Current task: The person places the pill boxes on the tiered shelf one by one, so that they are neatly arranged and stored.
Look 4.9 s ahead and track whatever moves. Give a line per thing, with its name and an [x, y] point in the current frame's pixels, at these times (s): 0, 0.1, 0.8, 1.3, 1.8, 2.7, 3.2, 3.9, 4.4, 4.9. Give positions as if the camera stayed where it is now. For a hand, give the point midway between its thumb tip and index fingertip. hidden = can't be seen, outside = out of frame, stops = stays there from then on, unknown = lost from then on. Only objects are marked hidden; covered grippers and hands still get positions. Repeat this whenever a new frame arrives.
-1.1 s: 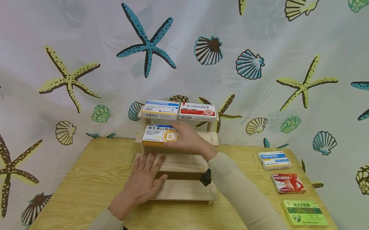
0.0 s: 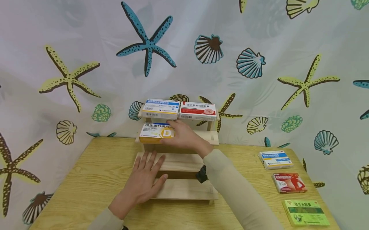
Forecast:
right hand: [156, 129] [156, 129] [171, 128] [197, 135] [220, 141] [254, 156] [264, 162] [272, 167] [271, 170] [269, 173]

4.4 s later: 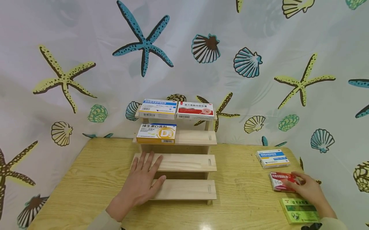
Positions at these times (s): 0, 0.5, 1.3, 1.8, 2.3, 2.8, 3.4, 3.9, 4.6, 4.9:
red medicine box: [284, 181] [282, 180] [276, 176] [266, 166] [255, 156] [242, 149] [227, 142] [216, 137] [204, 135] [200, 135]
right hand: [269, 169] [266, 172] [264, 173] [255, 162] [245, 153] [235, 147] [221, 141] [211, 137] [200, 135] [195, 135]

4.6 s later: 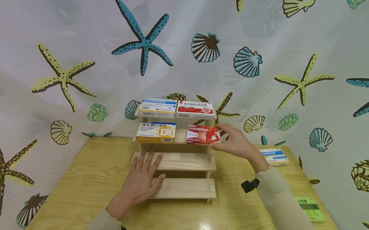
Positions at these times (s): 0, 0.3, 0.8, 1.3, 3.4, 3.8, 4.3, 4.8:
red medicine box: [204, 135] [199, 135] [195, 135] stops
right hand: [200, 134] [195, 134] [192, 133] [191, 133] [222, 139] [227, 144] [235, 149] [239, 155]

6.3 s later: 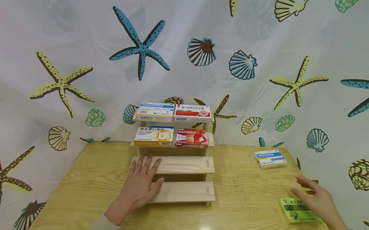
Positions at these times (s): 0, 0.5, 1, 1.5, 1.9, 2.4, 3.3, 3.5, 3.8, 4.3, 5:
green medicine box: [298, 210] [298, 210] [298, 210] [294, 209] [291, 207] [287, 205] [275, 192] [270, 189] [259, 183] [241, 175] [227, 173]
right hand: [273, 174] [278, 180] [280, 186] [281, 195] [282, 199] [281, 203] [272, 191] [268, 187] [263, 182] [247, 175] [228, 169]

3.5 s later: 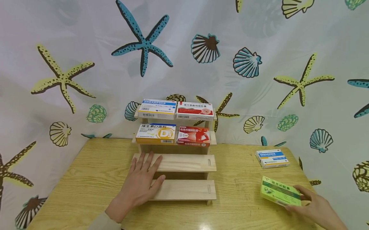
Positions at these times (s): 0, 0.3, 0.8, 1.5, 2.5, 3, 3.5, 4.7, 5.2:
green medicine box: [281, 193] [275, 188] [259, 179] [237, 173] [206, 166] [193, 165] [184, 164] [180, 163] [180, 162]
right hand: [269, 186] [264, 181] [249, 174] [229, 168] [201, 162] [190, 161] [183, 160] [179, 157] [179, 156]

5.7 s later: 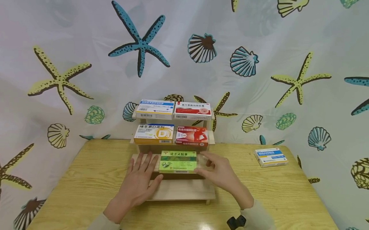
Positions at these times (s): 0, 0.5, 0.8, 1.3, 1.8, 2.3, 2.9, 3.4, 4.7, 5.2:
right hand: [187, 156] [214, 152] [228, 150] [241, 147] [252, 148] [256, 149] [258, 150] [258, 152] [257, 152] [256, 155]

